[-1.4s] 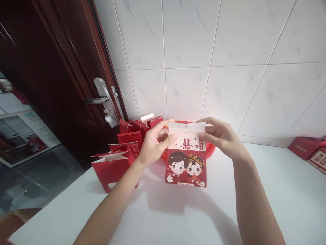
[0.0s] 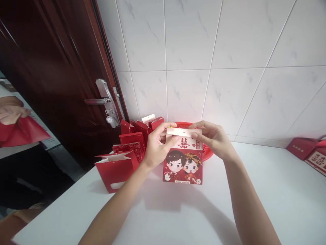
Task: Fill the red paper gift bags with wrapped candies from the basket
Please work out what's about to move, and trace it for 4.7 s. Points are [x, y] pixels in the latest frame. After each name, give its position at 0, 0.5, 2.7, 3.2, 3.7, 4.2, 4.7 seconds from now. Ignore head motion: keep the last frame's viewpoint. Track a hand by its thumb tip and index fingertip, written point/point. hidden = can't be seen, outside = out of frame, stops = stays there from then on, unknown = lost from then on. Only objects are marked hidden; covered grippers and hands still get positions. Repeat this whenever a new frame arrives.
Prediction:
red and cream gift bag with cartoon couple: [183, 157] [187, 157] hidden outside stops
plain red gift bag with window: [117, 172] [117, 172] [159, 187] [187, 188] [193, 187] [193, 192] [193, 192]
left hand: [182, 136]/[177, 128] [183, 135]/[181, 137] [175, 166]/[180, 164] [187, 164]/[191, 161] [191, 171]/[195, 162] [189, 145]/[193, 145] [177, 151]/[176, 146]
right hand: [192, 134]/[190, 132] [193, 135]/[190, 130] [300, 170]/[307, 160] [214, 189]/[211, 177] [206, 139]/[202, 141] [197, 145]/[194, 144] [196, 146]/[195, 146]

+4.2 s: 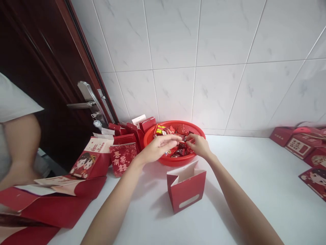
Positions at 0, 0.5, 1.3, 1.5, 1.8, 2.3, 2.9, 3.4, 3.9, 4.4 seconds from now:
left hand: [178, 143]/[183, 142] [170, 150]/[169, 145] [170, 160]/[174, 150] [173, 147]/[175, 139] [179, 150]/[181, 150] [186, 135]/[184, 137] [187, 153]/[190, 149] [186, 156]/[188, 155] [182, 129]/[179, 132] [187, 127]/[188, 128]
right hand: [188, 142]/[186, 142] [187, 144]/[186, 143] [187, 144]/[186, 143] [187, 144]/[186, 143] [188, 144]/[186, 143] [188, 141]/[187, 131] [193, 131]/[195, 132] [190, 129]/[192, 129] [192, 126]/[192, 127] [188, 128]/[190, 127]

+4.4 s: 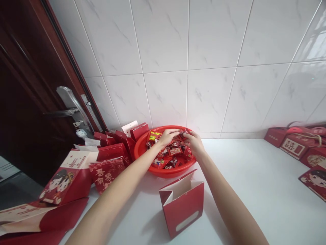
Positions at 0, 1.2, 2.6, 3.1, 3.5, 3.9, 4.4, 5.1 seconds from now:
bunch of red wrapped candies: [185, 135] [189, 135] [187, 135] [184, 136] [185, 137] [182, 140] [185, 144] [212, 161]
left hand: [182, 132]/[183, 133] [177, 140]/[178, 133] [172, 143]/[175, 141] [175, 130]/[175, 126] [166, 132]/[176, 131] [164, 129]/[170, 129] [171, 133]/[170, 137] [173, 198]/[172, 201]
right hand: [182, 134]/[184, 133] [184, 130]/[188, 132] [189, 128]/[191, 131] [184, 129]/[186, 131] [179, 123]/[177, 132] [174, 132]/[173, 136] [175, 138]/[172, 140] [200, 162]/[198, 162]

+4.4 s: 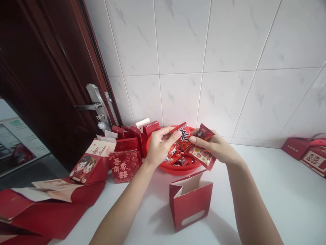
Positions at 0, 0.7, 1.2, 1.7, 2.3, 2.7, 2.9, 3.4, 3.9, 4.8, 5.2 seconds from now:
plain red gift bag with window: [192, 202] [192, 202] [192, 203] [192, 200] [193, 202] [193, 201] [192, 199] [192, 200] [192, 199] [190, 176] [188, 170]
bunch of red wrapped candies: [197, 144] [224, 162] [217, 172] [221, 173] [201, 164] [203, 165] [200, 170] [194, 172] hidden hidden [193, 189]
left hand: [185, 132]/[183, 136] [185, 190]/[183, 194] [183, 193]/[180, 181] [182, 196]/[189, 175] [184, 193]/[180, 180] [185, 192]/[189, 178] [188, 191]/[191, 173] [192, 177]/[190, 177] [187, 183]/[192, 177] [182, 155]/[189, 149] [176, 135]/[176, 132]
right hand: [189, 137]/[185, 139] [213, 161]/[210, 162] [201, 170]/[208, 174] [203, 168]/[204, 172] [204, 162]/[187, 162] [206, 163]/[191, 165] [209, 167]/[202, 172] [202, 164]/[211, 170] [202, 164]/[196, 172] [202, 160]/[194, 140] [189, 144]/[186, 139]

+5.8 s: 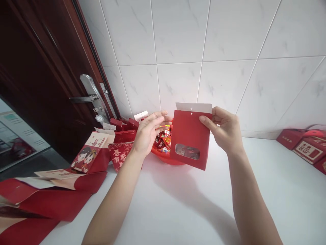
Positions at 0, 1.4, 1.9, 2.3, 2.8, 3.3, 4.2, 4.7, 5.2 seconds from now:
plain red gift bag with window: [191, 137] [190, 154] [191, 155] [189, 154] [190, 151] [193, 152] [192, 149] [192, 150] [242, 181]
bunch of red wrapped candies: [187, 152] [191, 170] [192, 171] [190, 170] [191, 167] [194, 168] [193, 165] [193, 166] [226, 182]
left hand: [165, 117]/[168, 114] [179, 128]/[177, 119] [177, 128]/[177, 126] [175, 129]/[180, 129] [178, 124]/[181, 125] [180, 125]/[183, 130] [180, 125]/[182, 129] [180, 126]/[181, 131] [189, 149]/[189, 145]
right hand: [199, 116]/[202, 119] [195, 123]/[190, 120] [196, 120]/[191, 121] [194, 122]/[192, 127] [195, 122]/[194, 127] [195, 122]/[195, 128] [194, 122]/[193, 129] [195, 123]/[193, 130] [234, 142]/[232, 148]

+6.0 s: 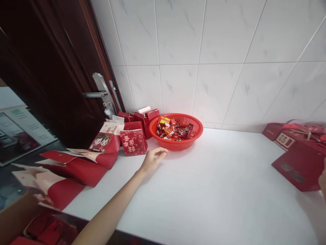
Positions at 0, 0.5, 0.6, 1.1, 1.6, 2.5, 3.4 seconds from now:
plain red gift bag with window: [255, 151] [284, 159] stops
red floral gift bag with gold characters: [133, 142] [133, 142] [133, 142] [133, 142] [143, 153] [193, 170] [190, 172]
left hand: [167, 153]/[168, 153] [138, 143]/[141, 141] [108, 143]/[110, 138] [119, 138]/[123, 134] [138, 131]/[139, 129] [197, 148]/[199, 146] [167, 121]/[169, 119]

